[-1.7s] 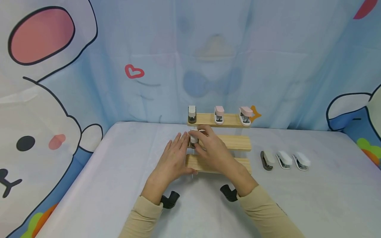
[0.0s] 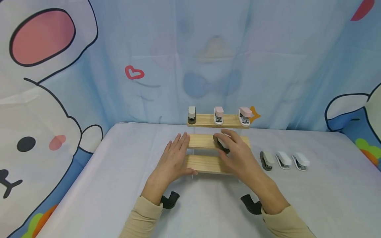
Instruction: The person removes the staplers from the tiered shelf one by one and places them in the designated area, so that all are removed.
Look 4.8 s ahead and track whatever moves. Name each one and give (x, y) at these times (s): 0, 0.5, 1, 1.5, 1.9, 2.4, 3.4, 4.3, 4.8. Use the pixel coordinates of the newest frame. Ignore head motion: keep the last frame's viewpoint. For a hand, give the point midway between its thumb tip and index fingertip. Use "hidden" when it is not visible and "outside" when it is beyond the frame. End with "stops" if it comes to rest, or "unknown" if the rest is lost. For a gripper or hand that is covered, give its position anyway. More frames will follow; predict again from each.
gray and cream stapler: (221, 144) (235, 147) (247, 152) (259, 155) (267, 159) (274, 165) (274, 176) (274, 180) (274, 181)
right hand: (226, 142) (240, 145) (251, 150) (263, 153) (271, 156) (277, 162) (276, 175) (277, 179) (275, 176)

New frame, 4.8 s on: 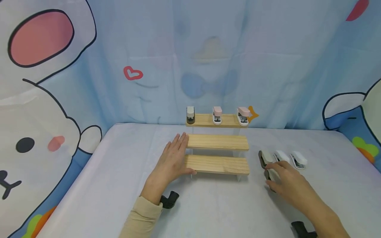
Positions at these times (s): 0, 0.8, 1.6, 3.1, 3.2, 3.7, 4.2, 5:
pink and white stapler: (243, 116) (243, 116) (243, 116) (243, 116) (243, 116) (242, 116) (243, 116) (252, 120)
right hand: (273, 174) (269, 145) (261, 124) (247, 118) (248, 118) (249, 117) (249, 116) (259, 121)

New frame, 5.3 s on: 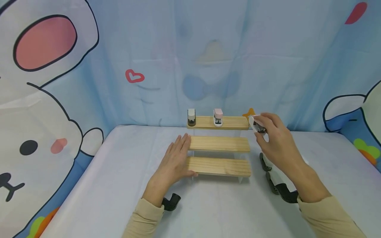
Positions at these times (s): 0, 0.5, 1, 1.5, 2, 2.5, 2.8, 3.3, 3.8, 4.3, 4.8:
pink and white stapler: (258, 125) (267, 132) (277, 139) (284, 146) (289, 152) (295, 158) (296, 163) (296, 169) (295, 174) (293, 177) (292, 178)
right hand: (264, 126) (273, 133) (282, 141) (288, 146) (293, 152) (297, 157) (297, 162) (295, 167) (296, 172) (296, 174) (296, 179)

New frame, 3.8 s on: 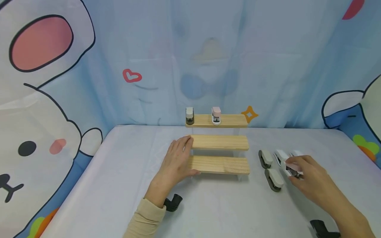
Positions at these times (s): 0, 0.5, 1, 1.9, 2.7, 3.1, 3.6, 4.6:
right hand: (295, 169) (295, 171) (295, 176) (293, 172) (289, 154) (280, 144) (264, 133) (237, 119)

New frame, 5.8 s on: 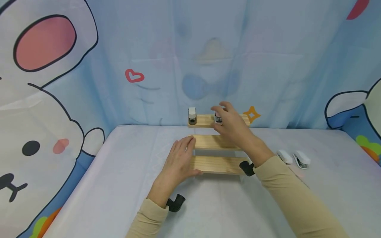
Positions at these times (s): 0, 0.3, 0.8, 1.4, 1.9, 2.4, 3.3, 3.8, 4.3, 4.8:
pink and white stapler: (218, 117) (217, 117) (218, 118) (224, 118) (230, 118) (237, 118) (249, 122) (257, 127) (265, 131) (273, 135)
right hand: (221, 117) (221, 118) (225, 117) (231, 117) (236, 117) (242, 118) (254, 123) (261, 127) (267, 131) (276, 136)

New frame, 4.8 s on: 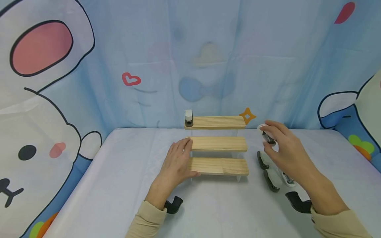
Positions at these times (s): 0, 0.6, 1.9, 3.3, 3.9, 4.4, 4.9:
pink and white stapler: (268, 136) (279, 145) (303, 155) (309, 172) (307, 175) stops
right hand: (271, 136) (281, 145) (304, 153) (309, 170) (309, 174) (310, 170) (309, 167)

